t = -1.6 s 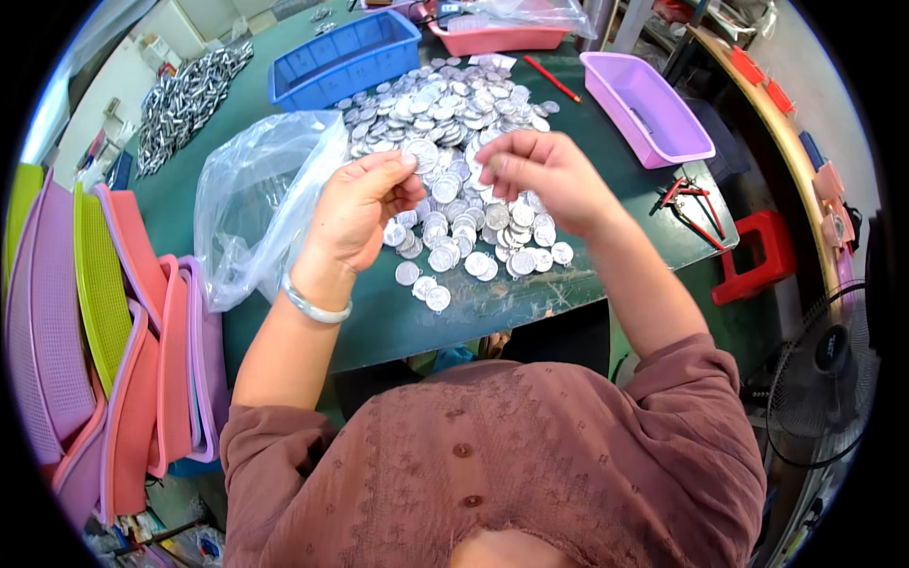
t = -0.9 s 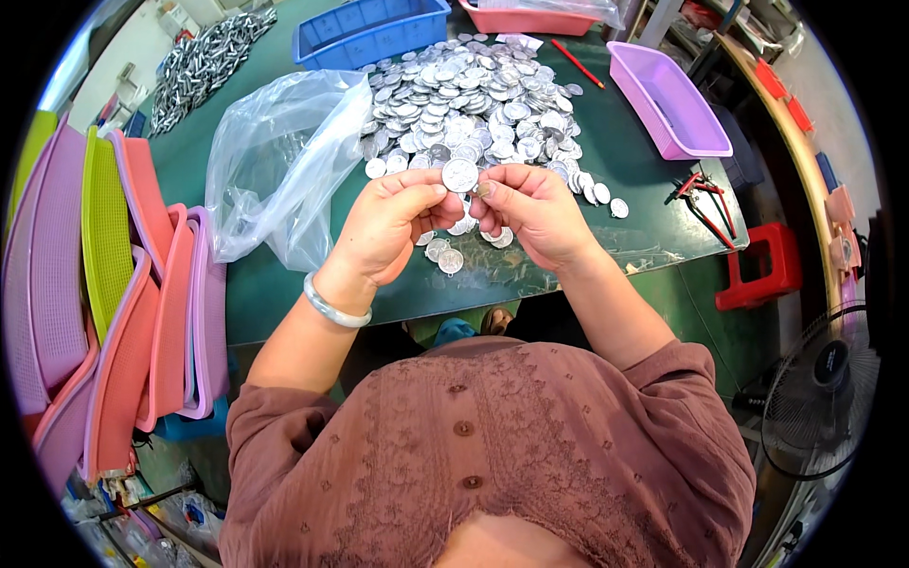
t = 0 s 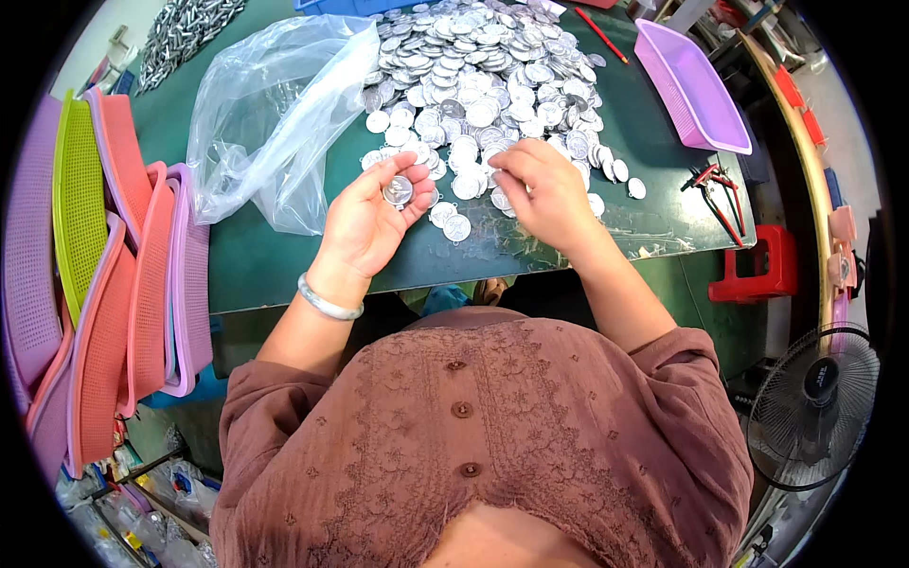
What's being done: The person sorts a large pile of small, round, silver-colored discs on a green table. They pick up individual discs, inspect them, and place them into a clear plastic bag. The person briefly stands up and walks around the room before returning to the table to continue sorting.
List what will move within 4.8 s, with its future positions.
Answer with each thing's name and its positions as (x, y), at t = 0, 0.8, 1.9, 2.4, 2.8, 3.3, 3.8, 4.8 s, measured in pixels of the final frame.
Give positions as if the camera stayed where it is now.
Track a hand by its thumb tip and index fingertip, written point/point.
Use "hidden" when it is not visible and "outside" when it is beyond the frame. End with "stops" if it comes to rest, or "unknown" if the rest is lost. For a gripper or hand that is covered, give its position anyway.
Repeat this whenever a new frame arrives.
round silver disc: (398, 189) (433, 216) (423, 207) (399, 219) hidden hidden hidden hidden
round silver disc: hidden (461, 176) (450, 182) (404, 212) (421, 235) (429, 221) (424, 217) (417, 224)
round silver disc: (456, 227) (456, 227) (456, 227) (458, 228) (463, 196) (453, 195) (441, 196) (437, 201)
left hand: (387, 163)/(413, 160) (436, 184)/(451, 183) (429, 182)/(443, 162) (409, 197)/(412, 187) (432, 209)/(443, 209) (429, 189)/(448, 181) (419, 189)/(444, 178) (419, 192)/(437, 180)
right hand: (497, 180)/(495, 164) (479, 168)/(477, 171) (487, 193)/(480, 179) (467, 236)/(467, 216) (481, 189)/(477, 188) (472, 209)/(476, 198) (493, 191)/(484, 185) (460, 219)/(452, 203)

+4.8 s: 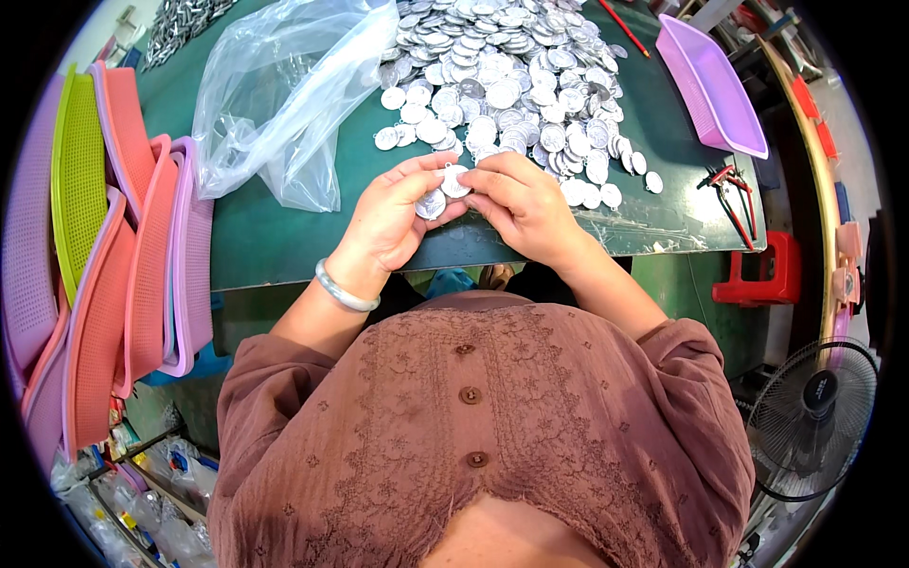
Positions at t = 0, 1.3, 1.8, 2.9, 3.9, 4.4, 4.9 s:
round silver disc: hidden (428, 184) (383, 209) (326, 372) hidden hidden hidden
round silver disc: (430, 204) (422, 264) hidden (354, 181) stops
round silver disc: (454, 180) (460, 172) (395, 186) (324, 360) hidden hidden hidden
left hand: (435, 171)/(454, 160) (452, 182)/(458, 152) (394, 183)/(398, 165) (321, 354)/(320, 346) (382, 297)/(389, 294) (354, 395)/(358, 395) (309, 421)/(309, 414)
right hand: (477, 201)/(470, 184) (482, 185)/(476, 167) (490, 188)/(481, 180) (490, 173)/(479, 165) (473, 309)/(444, 289) (479, 281)/(448, 276) (375, 272)/(377, 268)

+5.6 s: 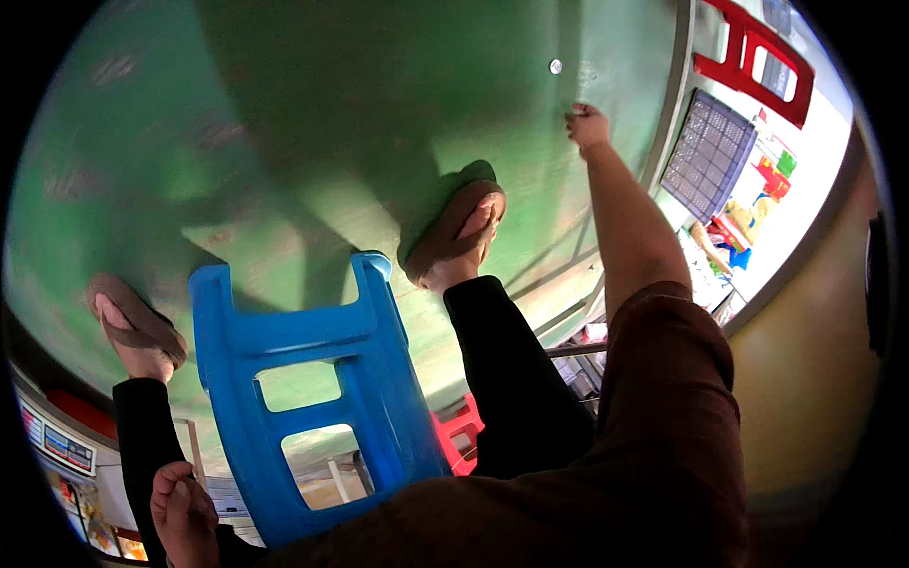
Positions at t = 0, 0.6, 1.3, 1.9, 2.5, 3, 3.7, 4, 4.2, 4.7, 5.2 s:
left hand: (177, 480)/(183, 467) (157, 437)/(162, 426) (194, 447)/(196, 427) (193, 462)/(202, 459) unknown
right hand: (565, 116)/(569, 108) (524, 61)/(524, 59) (224, 446)/(217, 435) (191, 479)/(174, 468) outside outside outside outside outside outside (260, 550)/(256, 549)

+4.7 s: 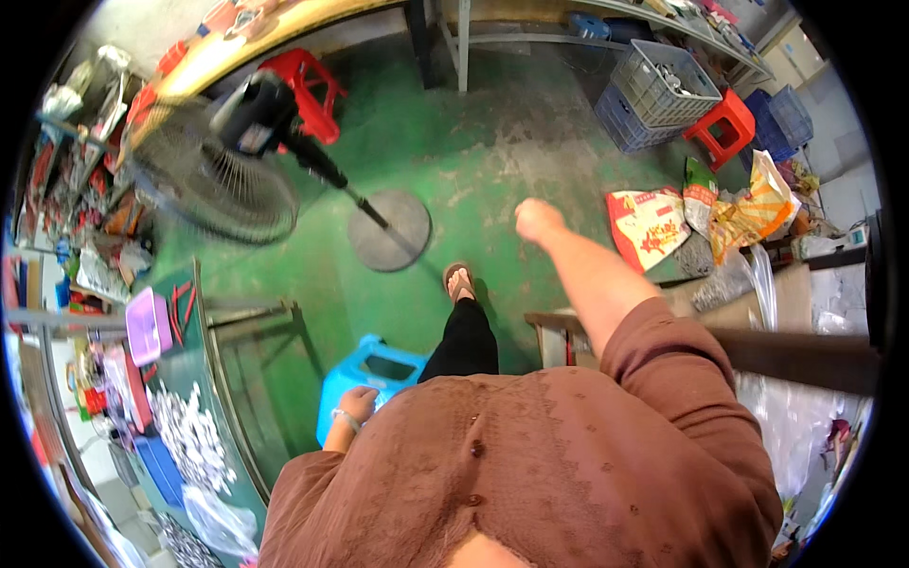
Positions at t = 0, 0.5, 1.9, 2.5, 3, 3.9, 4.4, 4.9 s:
chunky silver metal ring: hidden hidden (208, 323) (208, 323) (227, 333) (126, 287) (75, 256) (59, 290)
left hand: (377, 390)/(377, 393) (353, 292)/(353, 303) (222, 233)/(225, 236) (208, 307)/(210, 311) (235, 330)/(235, 339) (120, 243)/(120, 244) (76, 256)/(76, 254) (59, 293)/(59, 289)
right hand: (526, 219)/(522, 219) (592, 178)/(594, 186) (225, 135)/(228, 136) (202, 168)/(205, 167) (206, 176)/(208, 176) (162, 197)/(165, 197) (76, 247)/(75, 253) (58, 285)/(58, 289)

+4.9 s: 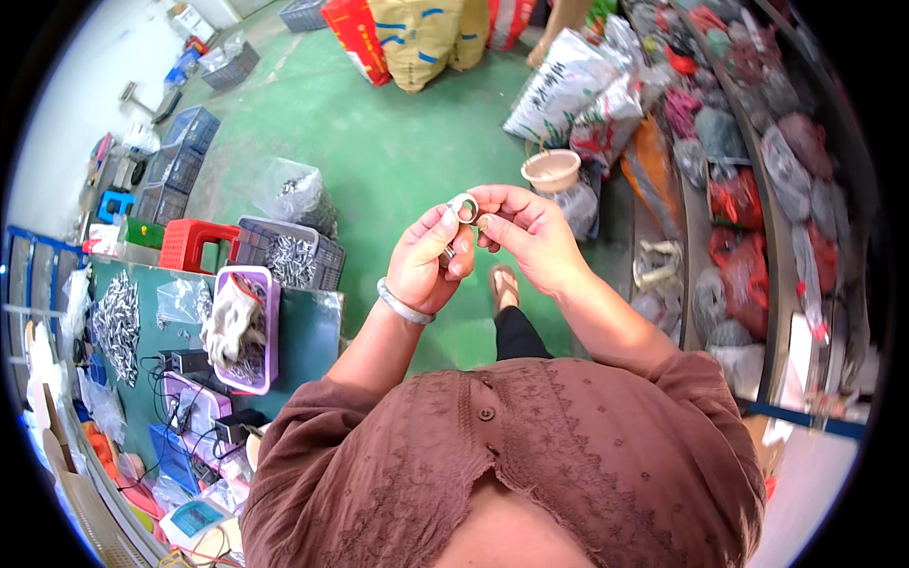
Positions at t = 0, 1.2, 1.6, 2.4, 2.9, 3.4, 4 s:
round silver disc: hidden hidden hidden (177, 63) (158, 82) hidden hidden
chunky silver metal ring: (464, 209) (243, 6) (218, 5) hidden hidden hidden hidden
left hand: (447, 211)/(466, 215) (238, 9)/(243, 6) (205, 27)/(208, 28) (174, 62)/(176, 62) (155, 83)/(156, 84) (145, 98)/(146, 99) (143, 109)/(144, 108)
right hand: (485, 218)/(471, 197) (246, 4)/(247, 2) (221, 4)/(219, 3) (281, 25)/(283, 26) (210, 38)/(211, 39) (171, 74)/(172, 74) (137, 109)/(138, 111)

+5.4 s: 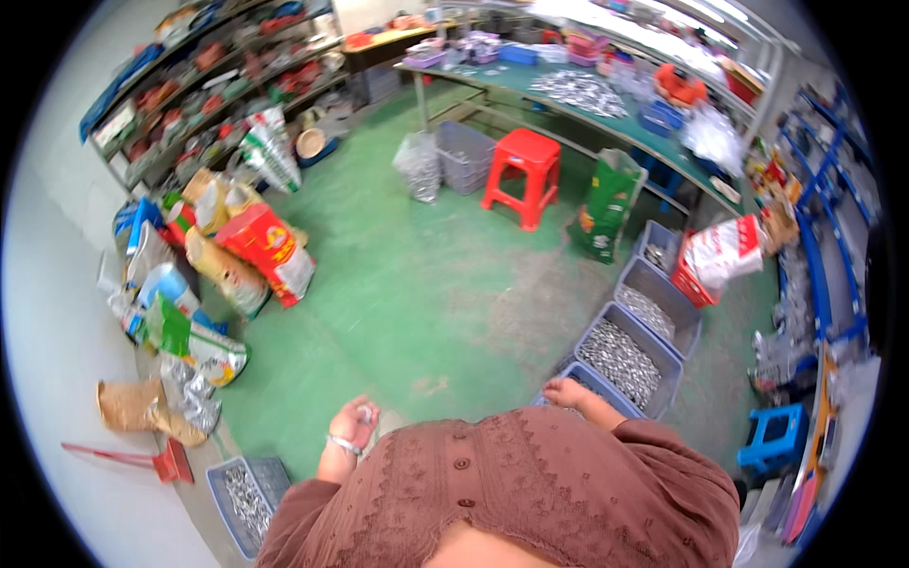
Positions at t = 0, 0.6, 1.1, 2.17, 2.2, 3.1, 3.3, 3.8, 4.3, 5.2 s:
round silver disc: hidden (309, 188) (314, 127) hidden hidden (392, 34) hidden hidden hidden hidden
left hand: (364, 408)/(365, 394) (308, 186)/(309, 175) (312, 130)/(314, 127) (341, 72)/(345, 74) (343, 71)/(347, 72) (392, 35)/(395, 36) (402, 35)/(403, 36) (439, 23)/(440, 23) (452, 21)/(453, 21) (494, 20)/(495, 22)
right hand: (548, 394)/(547, 394) (448, 237)/(449, 240) (320, 124)/(314, 122) (344, 65)/(340, 67) (346, 62)/(343, 64) (394, 33)/(395, 32) (410, 34)/(412, 34) (440, 32)/(442, 34) (455, 18)/(456, 19) (493, 18)/(494, 19)

